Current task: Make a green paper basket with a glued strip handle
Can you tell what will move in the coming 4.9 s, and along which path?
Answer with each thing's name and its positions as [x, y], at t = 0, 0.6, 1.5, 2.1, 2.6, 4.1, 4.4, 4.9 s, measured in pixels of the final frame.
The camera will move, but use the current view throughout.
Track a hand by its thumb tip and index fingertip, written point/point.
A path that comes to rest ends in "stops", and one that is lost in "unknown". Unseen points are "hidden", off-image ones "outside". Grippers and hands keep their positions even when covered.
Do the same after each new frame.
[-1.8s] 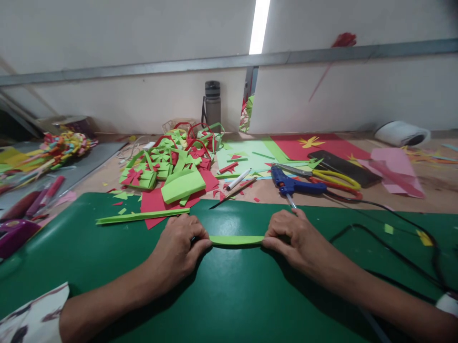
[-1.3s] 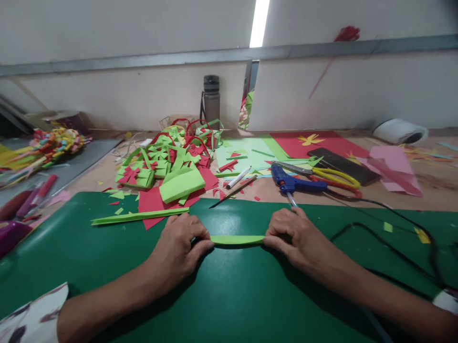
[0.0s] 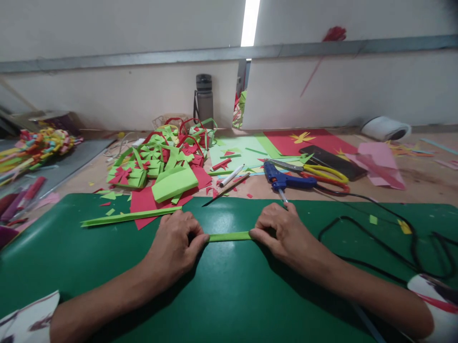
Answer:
flat folded green paper strip: [230, 236] [227, 236] [228, 236] [236, 234] [231, 237] [232, 236] [227, 235] [248, 231]
left hand: [206, 233]/[198, 243] [202, 231]/[198, 241] [201, 233]/[201, 236] [213, 239]/[248, 236] [196, 243]/[217, 238] [214, 288]/[215, 239] [207, 256]/[205, 236] [222, 239]/[224, 239]
right hand: [250, 228]/[263, 241] [252, 228]/[263, 238] [252, 229]/[259, 234] [253, 230]/[257, 231] [253, 229]/[257, 232] [256, 230]/[261, 236] [254, 229]/[259, 235] [271, 232]/[275, 236]

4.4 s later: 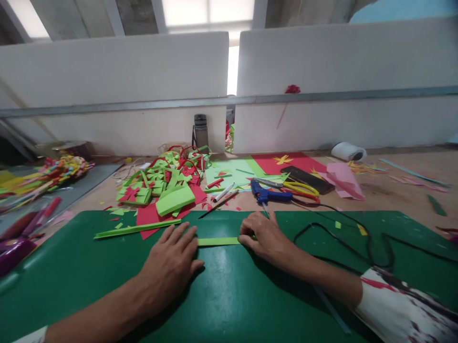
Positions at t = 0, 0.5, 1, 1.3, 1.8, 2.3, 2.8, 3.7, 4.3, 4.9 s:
flat folded green paper strip: [218, 241] [236, 237] [238, 229] [199, 220] [231, 225] [237, 220] [205, 206] [243, 208] [242, 222] [235, 214]
left hand: [201, 259]/[199, 243] [214, 245]/[216, 246] [221, 235]/[232, 227] [221, 242]/[226, 248] [206, 229]/[212, 237] [208, 223]/[215, 228] [226, 228]/[231, 235] [225, 202]/[230, 210] [224, 216]/[228, 222] [214, 209]/[215, 200]
right hand: [241, 235]/[245, 240] [254, 236]/[258, 241] [251, 231]/[248, 238] [244, 238]/[238, 241] [257, 221]/[256, 231] [254, 214]/[251, 210] [254, 226]/[247, 233] [258, 207]/[253, 202] [264, 225]/[255, 232] [269, 227]/[260, 232]

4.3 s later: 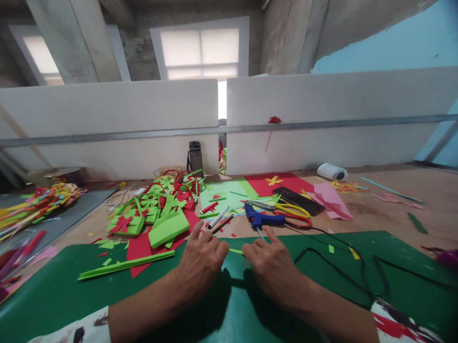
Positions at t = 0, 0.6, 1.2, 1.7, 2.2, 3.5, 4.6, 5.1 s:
flat folded green paper strip: [235, 252] [228, 244] [234, 258] [221, 253] [230, 226] [233, 247] stops
green paper basket body: [169, 230] [169, 230] [169, 230] [169, 230] [171, 226] [220, 252] stops
left hand: [217, 246]/[222, 252] [207, 240]/[208, 229] [212, 256]/[215, 263] [176, 255]/[188, 256] [173, 216]/[173, 215] [205, 262]/[208, 266] [226, 272]/[226, 289] [228, 275]/[232, 290]
right hand: [257, 254]/[249, 262] [263, 256]/[254, 263] [260, 258]/[250, 270] [263, 258]/[251, 266] [254, 236]/[241, 228] [243, 262]/[243, 260] [242, 275]/[234, 265] [239, 272]/[234, 266]

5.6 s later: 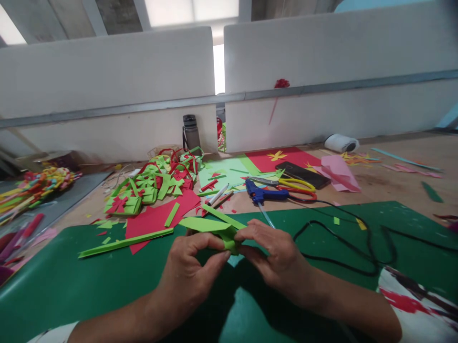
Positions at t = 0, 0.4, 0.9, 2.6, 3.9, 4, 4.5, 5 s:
green paper basket body: [216, 232] [221, 235] [223, 237] [222, 235] [223, 238] [223, 238] [224, 236] [224, 230]
left hand: [226, 250]/[229, 254] [226, 247]/[231, 246] [234, 258]/[219, 273] [224, 258]/[218, 267] [224, 263]/[226, 268] [227, 257]/[228, 263] [237, 265]/[239, 269] [225, 247]/[227, 253]
right hand: [241, 246]/[237, 247] [245, 240]/[243, 245] [245, 240]/[243, 245] [240, 251]/[245, 277] [239, 248]/[243, 276] [239, 247]/[245, 276] [240, 245]/[244, 271] [237, 247]/[248, 278]

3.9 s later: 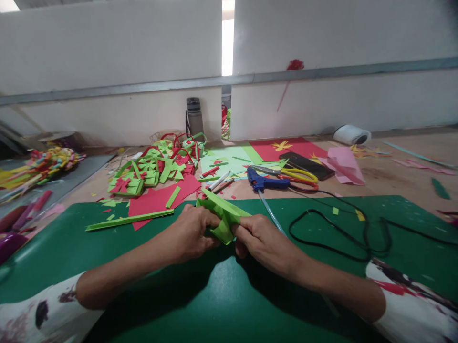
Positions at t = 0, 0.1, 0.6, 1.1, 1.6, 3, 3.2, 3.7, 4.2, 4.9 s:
green paper basket body: [221, 219] [221, 219] [222, 218] [222, 212] [217, 228] [230, 208] [229, 222] [229, 228] stops
left hand: [221, 242]/[223, 247] [224, 237]/[224, 242] [233, 244]/[235, 248] [222, 228]/[224, 233] [207, 240]/[225, 219] [219, 257]/[235, 190] [223, 236]/[236, 201] [225, 232]/[241, 211] [231, 236]/[244, 219] [232, 236]/[241, 219]
right hand: [236, 229]/[239, 254] [236, 228]/[240, 254] [237, 227]/[239, 250] [235, 228]/[243, 256] [226, 235]/[221, 232] [228, 228]/[235, 240] [225, 229]/[230, 241] [224, 232]/[233, 245] [221, 240]/[230, 253] [221, 244]/[230, 252]

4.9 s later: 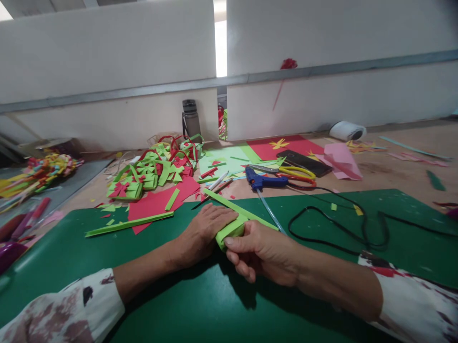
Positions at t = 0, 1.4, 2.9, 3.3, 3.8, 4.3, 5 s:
flat folded green paper strip: [240, 210] [240, 210] [240, 210] [240, 210] [240, 210] [240, 210] [230, 198]
green paper basket body: [230, 231] [232, 228] [210, 208] [211, 205] [210, 209] [192, 196] [193, 212]
left hand: [232, 236]/[241, 219] [227, 234]/[239, 218] [219, 226]/[221, 232] [225, 227]/[232, 235] [224, 231]/[220, 246] [208, 206]/[208, 220] [198, 195]/[189, 190]
right hand: [221, 245]/[230, 252] [226, 252]/[233, 253] [235, 223]/[232, 221] [231, 226]/[229, 221] [233, 234]/[224, 215] [269, 179]/[265, 180] [247, 207]/[251, 213]

